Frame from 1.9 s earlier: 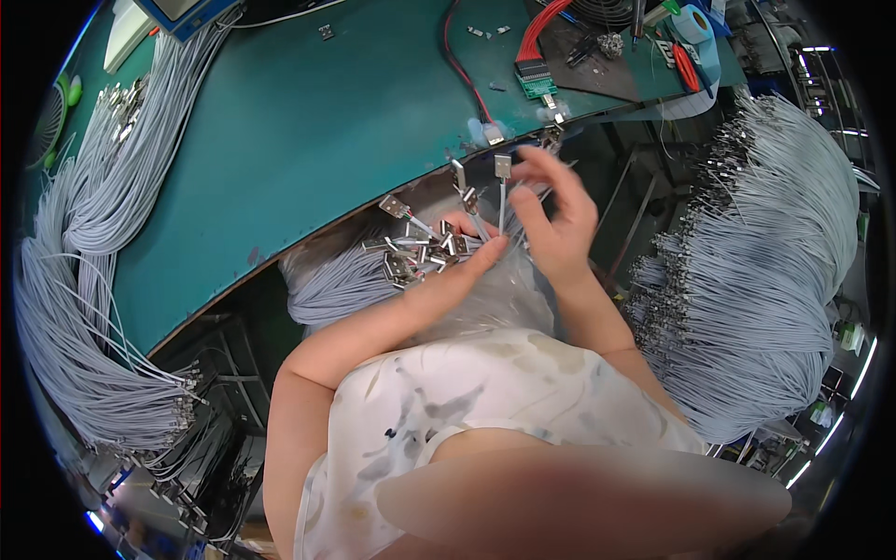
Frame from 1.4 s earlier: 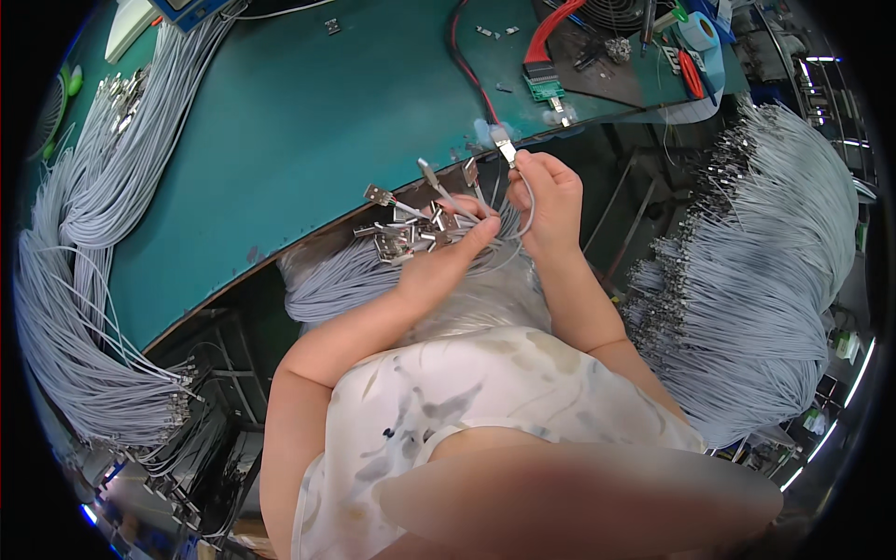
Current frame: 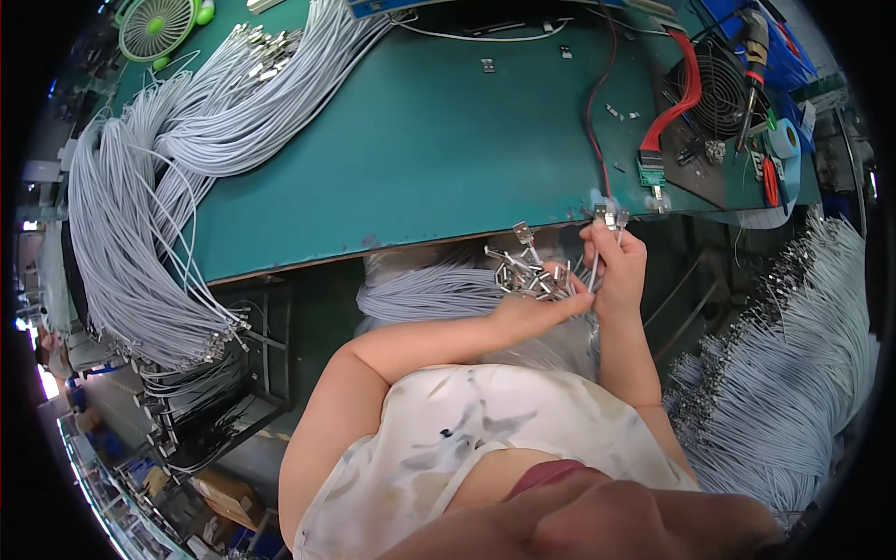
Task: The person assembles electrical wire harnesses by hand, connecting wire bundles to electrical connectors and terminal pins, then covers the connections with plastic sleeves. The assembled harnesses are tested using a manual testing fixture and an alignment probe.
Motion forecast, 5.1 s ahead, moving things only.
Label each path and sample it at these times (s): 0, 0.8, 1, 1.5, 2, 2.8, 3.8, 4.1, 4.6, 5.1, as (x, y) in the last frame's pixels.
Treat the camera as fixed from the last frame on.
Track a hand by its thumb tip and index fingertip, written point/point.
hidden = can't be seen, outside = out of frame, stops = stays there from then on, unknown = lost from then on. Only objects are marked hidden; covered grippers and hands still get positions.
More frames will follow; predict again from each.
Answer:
bundle of grey USB cables: (549, 281) (545, 268) (549, 265) (547, 277) (553, 266) (548, 280) (557, 268) (556, 259) (557, 263) (588, 279)
left hand: (590, 303)/(579, 297) (583, 266)/(576, 270) (585, 259)/(580, 258) (587, 269)/(585, 268) (587, 269)/(579, 267) (587, 289)/(580, 284) (589, 273)/(568, 264) (590, 264)/(570, 260) (589, 278)/(579, 257) (602, 294)/(585, 286)
right hand: (599, 222)/(586, 237) (609, 227)/(604, 244) (606, 227)/(595, 239) (608, 235)/(602, 244) (597, 227)/(588, 240) (600, 236)/(592, 245) (610, 227)/(607, 229) (597, 228)/(595, 230) (614, 219)/(611, 226) (629, 234)/(620, 248)

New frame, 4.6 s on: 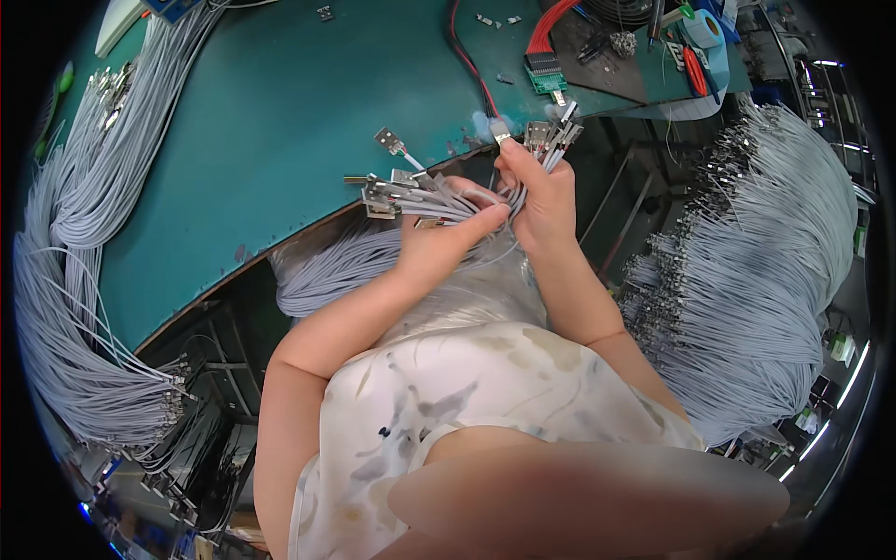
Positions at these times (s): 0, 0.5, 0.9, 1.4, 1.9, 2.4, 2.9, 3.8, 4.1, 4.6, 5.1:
bundle of grey USB cables: (459, 210) (503, 216) (501, 201) (501, 190) (485, 176) (513, 195) (455, 225) (472, 219) (471, 220) (474, 227) (480, 223)
left hand: (503, 216)/(485, 195) (522, 230)/(501, 226) (520, 226)/(503, 192) (521, 200)/(495, 185) (515, 195)/(495, 192) (516, 219)/(506, 197) (498, 221)/(467, 221) (495, 225)/(485, 206) (488, 218)/(477, 208) (496, 229)/(481, 225) (504, 230)/(487, 225)
right hand: (513, 143)/(513, 151) (538, 154)/(531, 172) (532, 140)/(534, 164) (534, 132)/(515, 135) (521, 144)/(510, 148) (547, 141)/(523, 135) (515, 156)/(518, 165) (510, 163)/(516, 163) (514, 151)/(519, 154) (508, 167)/(508, 166) (486, 158)/(482, 159)

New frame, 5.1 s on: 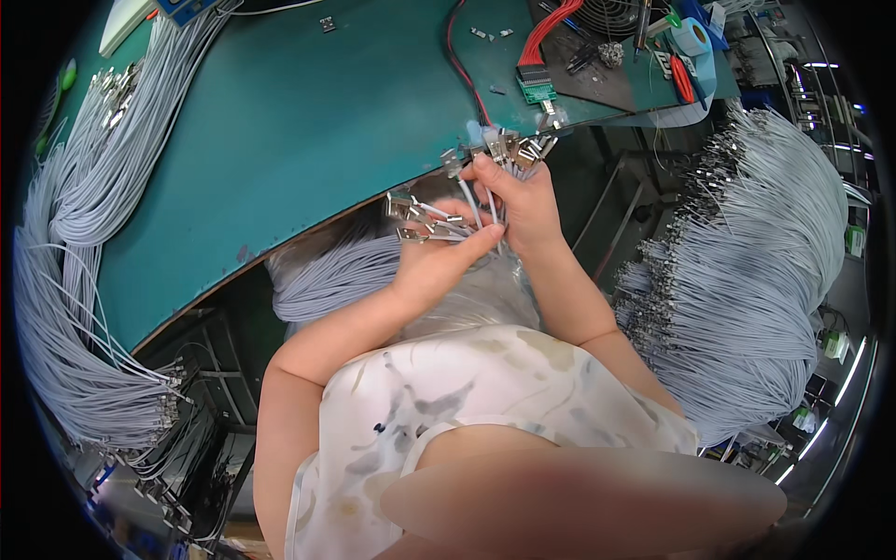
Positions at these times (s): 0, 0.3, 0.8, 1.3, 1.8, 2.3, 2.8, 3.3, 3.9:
bundle of grey USB cables: (473, 224) (473, 231) (477, 230) (485, 233) (489, 231) (493, 234) (498, 239) (496, 236) (494, 228)
left hand: (497, 231)/(480, 227) (488, 234)/(470, 222) (495, 234)/(469, 226) (480, 231)/(458, 198) (490, 244)/(466, 246) (487, 223)/(467, 224) (493, 235)/(470, 243) (487, 221)/(470, 216) (488, 204)/(458, 202)
right hand: (480, 162)/(477, 164) (495, 186)/(495, 185) (501, 148)/(498, 162) (506, 161)/(503, 171) (484, 167)/(485, 157) (509, 158)/(505, 167) (497, 183)/(492, 191) (508, 161)/(511, 155) (505, 154)/(503, 146)

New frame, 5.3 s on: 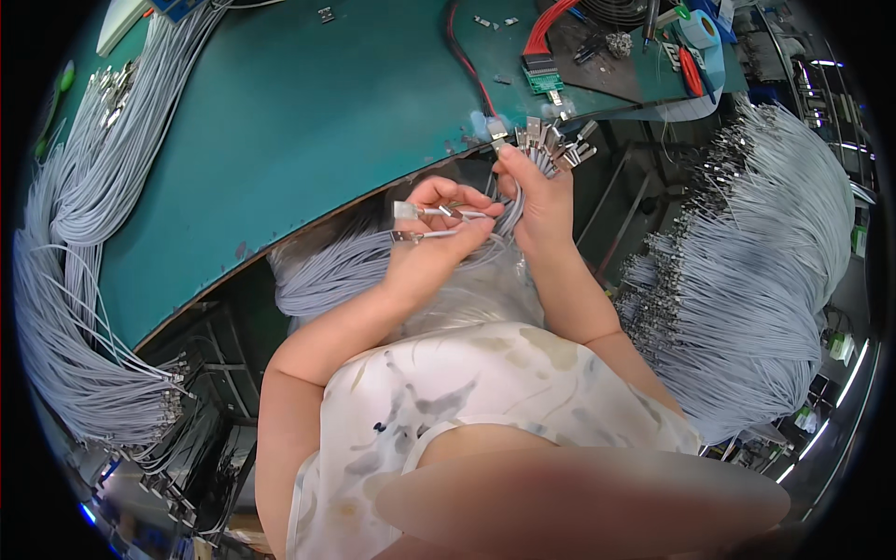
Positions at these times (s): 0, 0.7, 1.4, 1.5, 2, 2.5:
left hand: (492, 220)/(468, 209) (504, 244)/(478, 242) (494, 201)/(454, 212) (495, 211)/(448, 222) (507, 224)/(476, 237) (490, 194)/(458, 209)
right hand: (504, 150)/(510, 138) (500, 170)/(508, 165) (489, 160)/(489, 140) (499, 167)/(502, 151) (508, 163)/(510, 152) (502, 150)/(506, 139)

